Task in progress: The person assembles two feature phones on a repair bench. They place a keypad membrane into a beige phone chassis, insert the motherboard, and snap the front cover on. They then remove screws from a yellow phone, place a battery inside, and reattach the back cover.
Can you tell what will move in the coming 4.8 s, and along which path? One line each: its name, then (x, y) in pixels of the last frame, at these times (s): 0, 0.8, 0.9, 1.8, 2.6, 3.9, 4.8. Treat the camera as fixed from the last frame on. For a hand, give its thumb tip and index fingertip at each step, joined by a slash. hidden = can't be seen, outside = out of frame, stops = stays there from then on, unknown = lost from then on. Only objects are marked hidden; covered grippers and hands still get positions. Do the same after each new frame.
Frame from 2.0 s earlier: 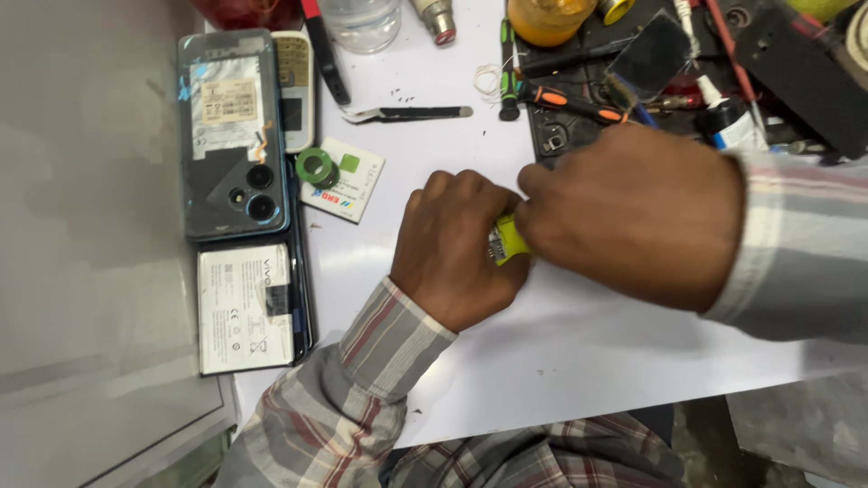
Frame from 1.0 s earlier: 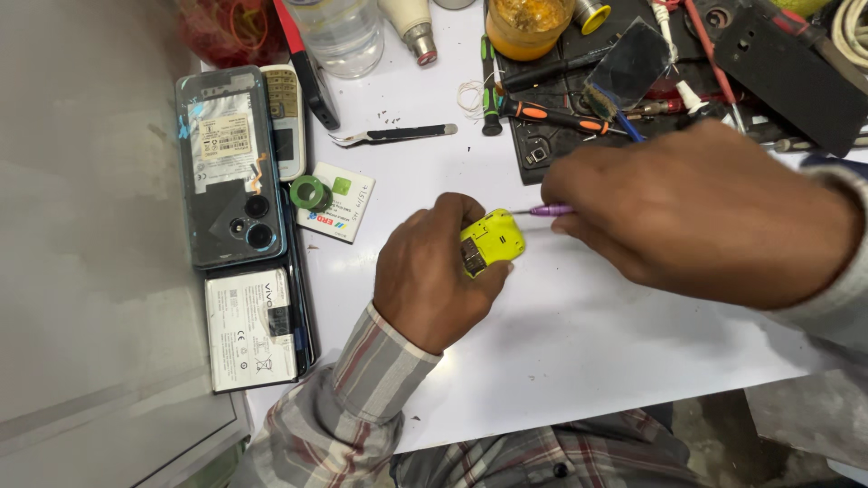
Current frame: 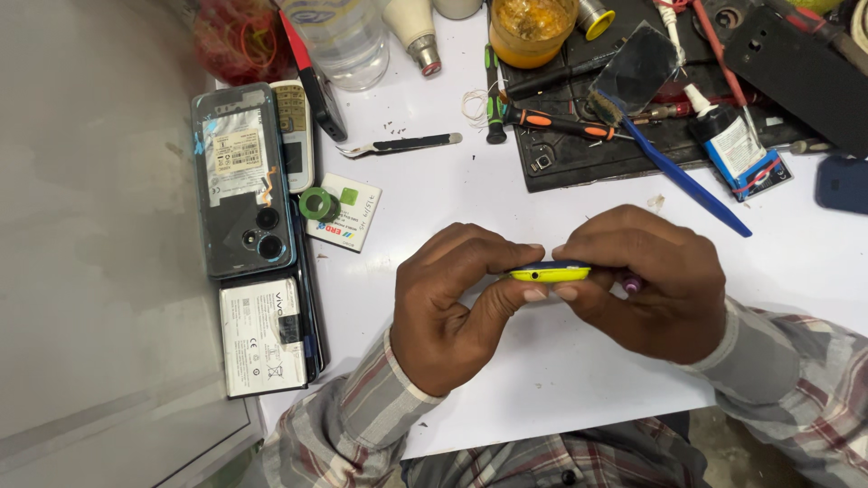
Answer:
yellow feature phone: (549, 272) (489, 239) (486, 236) (485, 228) stops
purple precision screwdriver: (631, 283) (641, 189) (632, 161) (676, 61) (643, 120) (601, 147) (578, 145)
orange and black screwdriver: (570, 126) (570, 126) (570, 126) (614, 34) (591, 87) (614, 70) (613, 71)
small black phone display panel: (637, 70) (637, 70) (637, 70) (635, 58) (633, 59) (657, 51) (657, 51)
left hand: (541, 289)/(534, 256) (501, 243)/(495, 203) (494, 252)/(488, 194) (490, 257)/(477, 201) stops
right hand: (559, 290)/(567, 250) (595, 196)/(589, 179) (601, 171)/(592, 147) (638, 73)/(656, 60) (638, 135)/(621, 108) (596, 165)/(589, 142) (588, 158)/(587, 137)

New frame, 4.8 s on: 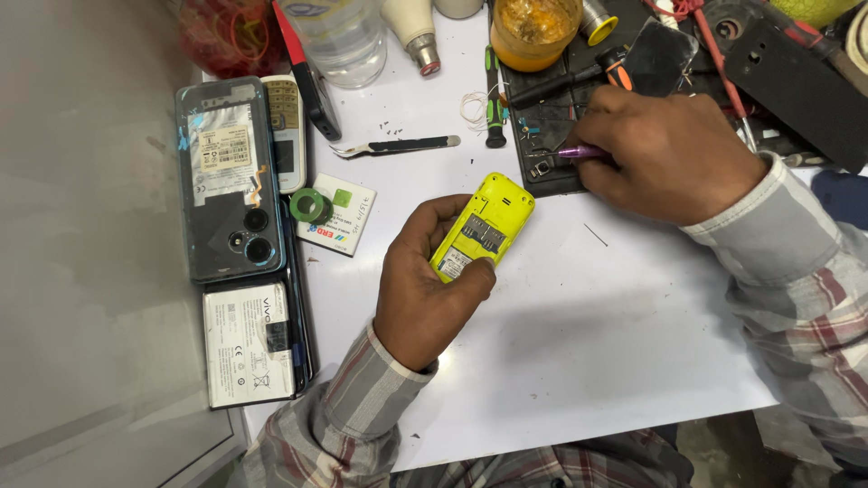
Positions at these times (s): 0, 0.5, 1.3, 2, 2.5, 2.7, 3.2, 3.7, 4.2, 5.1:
yellow feature phone: (481, 235) (480, 235) (499, 238) (498, 237) (498, 245) (498, 247) (498, 252) (506, 248) (514, 278) (476, 237)
purple precision screwdriver: (576, 152) (572, 155) (617, 147) (612, 163) (567, 207) (562, 210) (562, 209) (567, 191) (566, 196) (525, 201)
orange and black screwdriver: (620, 79) (621, 78) (624, 108) stops
left hand: (487, 267)/(474, 205) (488, 267)/(475, 205) (490, 269)/(485, 227) (494, 269)/(501, 216) (489, 274)/(503, 217) (492, 275)/(502, 217) (491, 277)/(507, 218) (499, 277)/(511, 224) (516, 263)/(541, 257) (458, 220)/(485, 192)
right hand: (586, 165)/(586, 144) (581, 166)/(596, 149) (585, 170)/(584, 153) (578, 183)/(575, 166) (556, 226)/(537, 205) (550, 227)/(532, 204) (545, 231)/(529, 203) (541, 222)/(530, 196) (536, 232)/(522, 211) (541, 214)/(534, 184)

